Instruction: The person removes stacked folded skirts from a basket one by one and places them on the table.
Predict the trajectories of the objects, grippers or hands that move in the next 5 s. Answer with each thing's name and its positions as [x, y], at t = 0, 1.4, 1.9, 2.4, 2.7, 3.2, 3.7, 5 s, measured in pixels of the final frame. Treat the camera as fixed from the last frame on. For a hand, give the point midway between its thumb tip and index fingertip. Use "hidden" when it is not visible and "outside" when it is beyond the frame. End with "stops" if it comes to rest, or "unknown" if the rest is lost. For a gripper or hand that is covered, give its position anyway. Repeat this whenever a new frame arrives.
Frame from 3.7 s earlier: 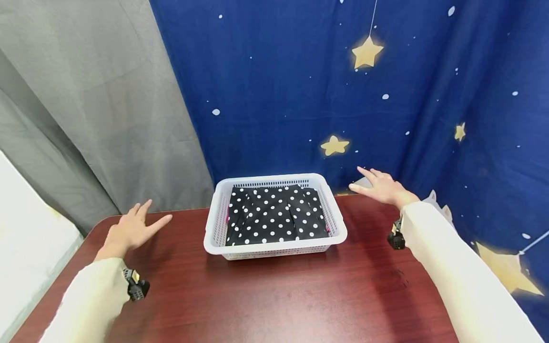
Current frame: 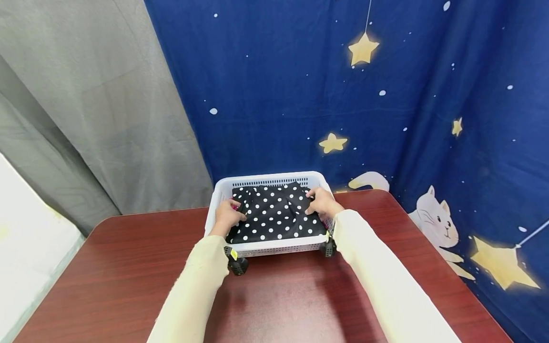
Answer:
black polka-dot skirt: [274, 212] [272, 196] [271, 189] [270, 192] [272, 196] [274, 209] [275, 225] [286, 276]
left hand: [236, 214] [232, 193] [230, 187] [226, 190] [225, 194] [224, 208] [223, 222] [229, 276]
right hand: [303, 206] [304, 184] [305, 177] [307, 180] [309, 184] [313, 194] [319, 208] [330, 255]

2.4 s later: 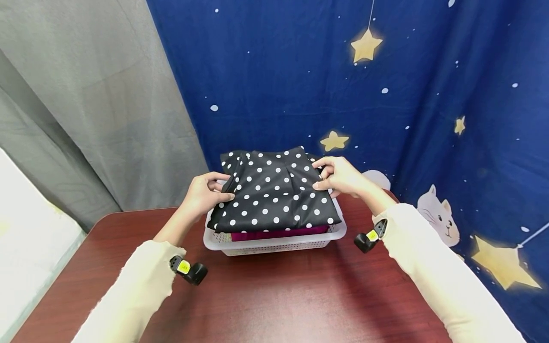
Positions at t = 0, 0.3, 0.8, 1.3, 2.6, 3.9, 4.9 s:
black polka-dot skirt: [271, 190] [272, 194] [275, 208] [276, 223] [287, 275] [291, 302] [285, 297]
left hand: [227, 188] [225, 192] [225, 205] [223, 220] [229, 274] [239, 308] [239, 298]
right hand: [308, 178] [310, 182] [314, 192] [319, 206] [331, 254] [329, 288] [318, 282]

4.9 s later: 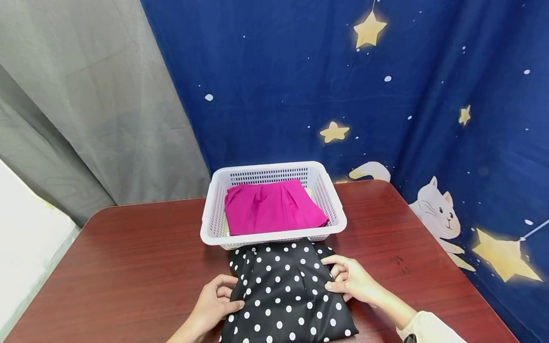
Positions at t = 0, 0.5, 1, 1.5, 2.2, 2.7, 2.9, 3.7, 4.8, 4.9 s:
left hand: [237, 294] [234, 294] [231, 295] [227, 293] [221, 278] [218, 256] [218, 250] [217, 221] [229, 201] [230, 200]
right hand: [318, 277] [316, 276] [317, 276] [321, 270] [330, 253] [334, 241] [333, 236] [320, 213] [303, 187] [302, 185]

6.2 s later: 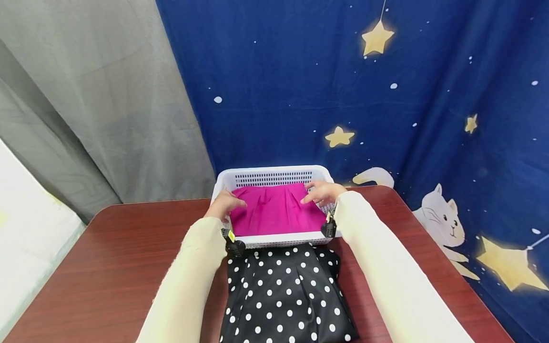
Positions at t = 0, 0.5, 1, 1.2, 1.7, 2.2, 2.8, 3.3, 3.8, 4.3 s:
magenta skirt: [275, 212] [275, 212] [276, 210] [276, 209] [275, 209] [276, 206] [275, 201] [275, 193] [277, 185] [287, 180]
left hand: [235, 204] [238, 210] [242, 208] [245, 208] [241, 206] [240, 200] [236, 194] [234, 184] [233, 173] [242, 167]
right hand: [299, 195] [299, 205] [297, 205] [295, 203] [296, 203] [298, 197] [298, 187] [299, 179] [303, 169] [315, 165]

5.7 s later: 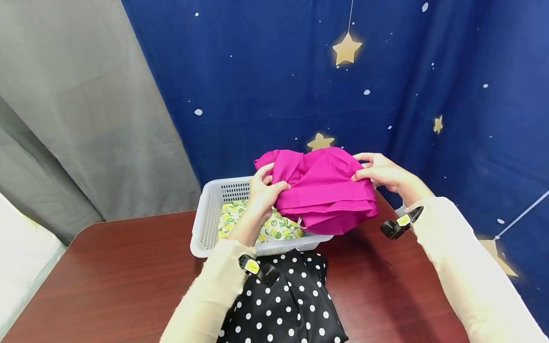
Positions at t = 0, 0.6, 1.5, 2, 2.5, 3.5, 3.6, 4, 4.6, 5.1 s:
magenta skirt: [321, 187] [342, 189] [365, 200] [376, 205] [390, 215] [386, 227] [385, 228] [383, 231] [384, 234] [387, 236]
left hand: [280, 176] [303, 183] [328, 196] [339, 204] [351, 214] [351, 229] [349, 231] [346, 233] [345, 237] [343, 238]
right hand: [348, 170] [367, 174] [389, 188] [399, 197] [409, 207] [403, 221] [403, 221] [400, 224] stops

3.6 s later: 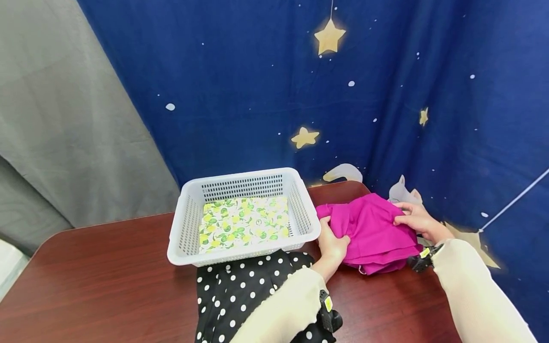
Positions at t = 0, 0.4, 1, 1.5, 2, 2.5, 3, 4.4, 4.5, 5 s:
magenta skirt: [371, 232] [369, 233] [370, 236] [372, 238] [373, 240] [362, 243] stops
left hand: [335, 229] [332, 231] [331, 235] [329, 237] [328, 245] [327, 254] [320, 260] [225, 220] [217, 217] [194, 210]
right hand: [389, 217] [386, 220] [385, 222] [388, 221] [394, 218] [397, 212] [396, 208] [321, 202] [315, 201] [289, 194]

